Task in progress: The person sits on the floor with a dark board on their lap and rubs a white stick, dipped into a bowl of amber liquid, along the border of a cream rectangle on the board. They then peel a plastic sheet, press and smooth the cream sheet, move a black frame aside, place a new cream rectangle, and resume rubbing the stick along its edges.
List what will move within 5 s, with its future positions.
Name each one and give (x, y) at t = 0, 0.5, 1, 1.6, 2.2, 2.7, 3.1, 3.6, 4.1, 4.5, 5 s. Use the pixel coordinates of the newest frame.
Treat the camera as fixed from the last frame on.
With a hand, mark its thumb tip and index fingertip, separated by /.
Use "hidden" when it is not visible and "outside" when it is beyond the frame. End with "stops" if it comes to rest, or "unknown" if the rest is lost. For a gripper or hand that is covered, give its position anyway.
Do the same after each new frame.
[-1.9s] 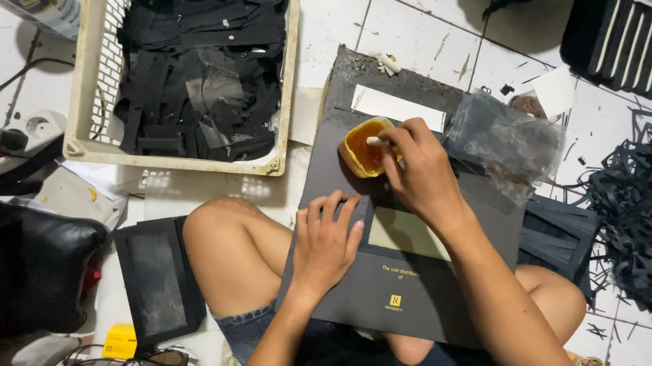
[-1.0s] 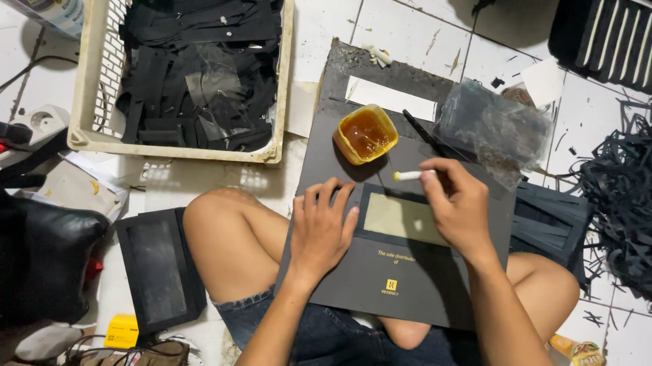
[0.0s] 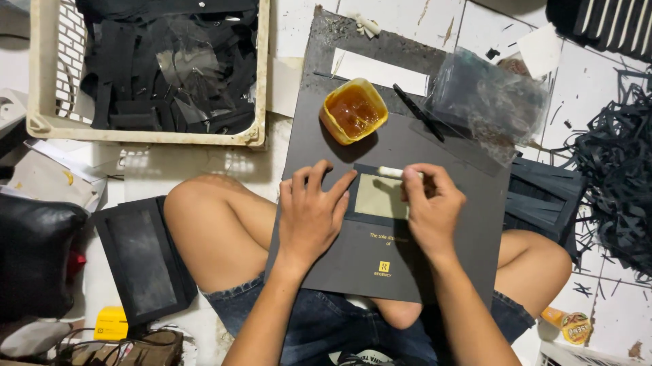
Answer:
white glue applicator stick: (397, 173) (380, 171) (373, 172) (388, 178) (413, 178) (385, 171) (428, 186) (423, 183) (440, 141) (362, 111) (421, 135)
right hand: (408, 170)/(407, 169) (387, 166)/(388, 170) (379, 172)/(379, 173) (392, 180)/(391, 179) (419, 178)/(418, 180) (393, 171)/(391, 173) (440, 187)/(439, 189) (427, 183)/(427, 186) (443, 151)/(450, 139) (359, 109)/(366, 103) (443, 118)/(430, 126)

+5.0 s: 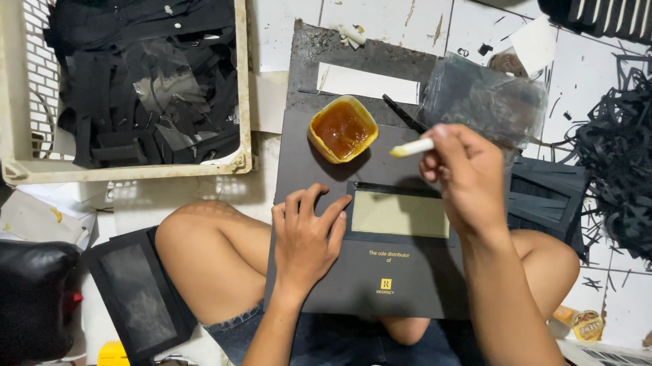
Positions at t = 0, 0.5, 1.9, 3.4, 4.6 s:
white glue applicator stick: (416, 147) (542, 212) (405, 196) (452, 198) (375, 189)
right hand: (438, 129)/(424, 138) (575, 212)/(565, 211) (405, 196)/(407, 194) (457, 194)/(457, 195) (378, 188)/(377, 187)

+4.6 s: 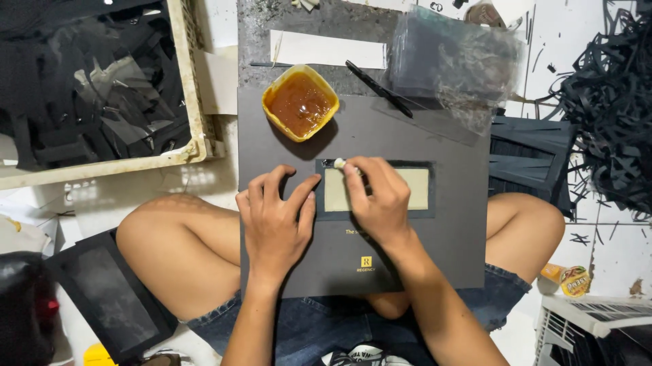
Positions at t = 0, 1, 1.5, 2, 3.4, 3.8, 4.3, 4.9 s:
white glue applicator stick: (345, 166) (410, 164) (445, 196) (447, 210) (390, 152) (460, 200) (443, 188) (441, 204)
right hand: (348, 165)/(347, 163) (417, 164)/(416, 164) (449, 192)/(449, 196) (452, 201)/(452, 205) (408, 140)/(401, 139) (478, 199)/(477, 195) (450, 183)/(451, 183) (445, 203)/(446, 204)

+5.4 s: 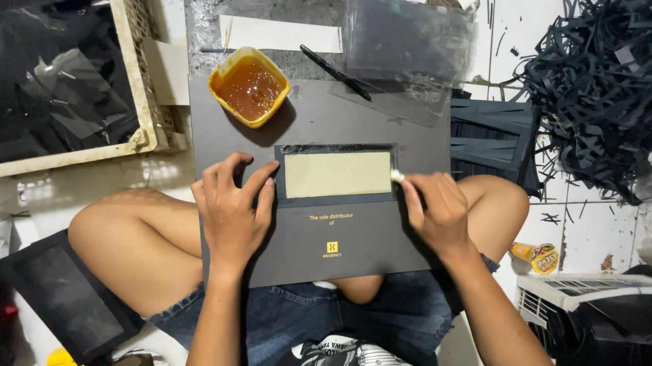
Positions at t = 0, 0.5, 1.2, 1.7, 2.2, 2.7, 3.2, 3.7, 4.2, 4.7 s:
white glue applicator stick: (400, 178) (401, 146) (402, 197) (438, 181) (280, 90) (262, 91) (368, 121) (477, 222) (346, 212) (344, 209)
left hand: (270, 178)/(279, 166) (270, 178)/(279, 167) (271, 179)/(279, 167) (267, 178)/(270, 159) (272, 184)/(280, 166) (265, 183)/(266, 162) (267, 185)/(270, 165) (272, 191)/(273, 170) (274, 186)/(279, 172) (273, 184)/(277, 171)
right hand: (404, 179)/(405, 181) (403, 145)/(406, 147) (408, 195)/(408, 198) (455, 184)/(462, 173) (285, 89)/(282, 80) (272, 74)/(275, 73) (392, 114)/(376, 107) (512, 227)/(500, 215) (355, 212)/(357, 205) (346, 209)/(349, 207)

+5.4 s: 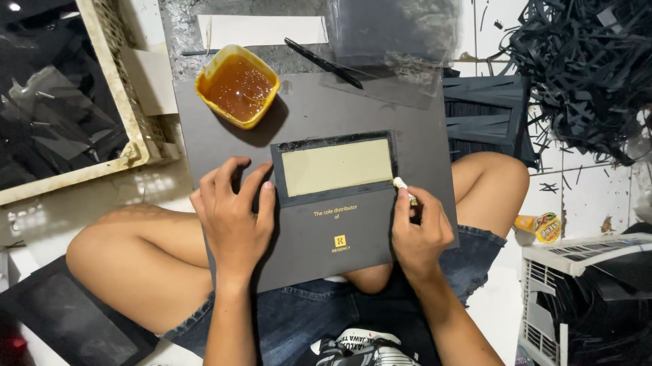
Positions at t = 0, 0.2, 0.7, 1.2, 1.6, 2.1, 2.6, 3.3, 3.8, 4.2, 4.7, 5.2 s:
white glue applicator stick: (404, 189) (379, 194) (361, 200) (310, 207) (383, 191) (366, 193) (310, 208) (330, 200) (320, 133) (233, 78) (283, 97) (309, 161)
left hand: (270, 181)/(272, 167) (270, 180)/(272, 166) (270, 180)/(271, 167) (268, 180)/(271, 166) (271, 179)/(273, 166) (271, 179)/(273, 166) (271, 180)/(272, 168) (245, 181)/(251, 159) (230, 181)/(234, 162) (244, 175)/(245, 160) (241, 173)/(242, 158) (241, 171)/(240, 157)
right hand: (404, 188)/(408, 189) (378, 195)/(382, 195) (362, 204)/(367, 205) (307, 210)/(308, 210) (383, 191)/(385, 196) (368, 194)/(370, 198) (306, 211)/(306, 214) (329, 200)/(329, 205) (325, 139)/(334, 131) (228, 79)/(233, 68) (288, 93)/(288, 88) (320, 149)/(319, 150)

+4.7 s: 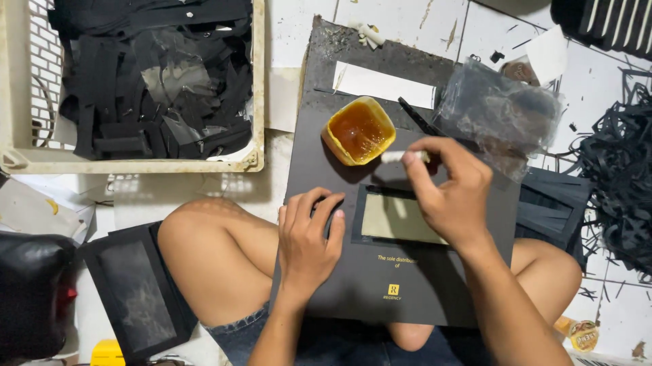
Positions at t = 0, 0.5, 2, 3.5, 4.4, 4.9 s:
white glue applicator stick: (402, 157) (394, 212) (366, 218) (386, 173) (375, 185) (381, 187)
right hand: (408, 155)/(410, 151) (409, 205)/(406, 206) (369, 217)/(369, 217) (390, 173)/(393, 173) (381, 184)/(383, 184) (389, 185)/(389, 185)

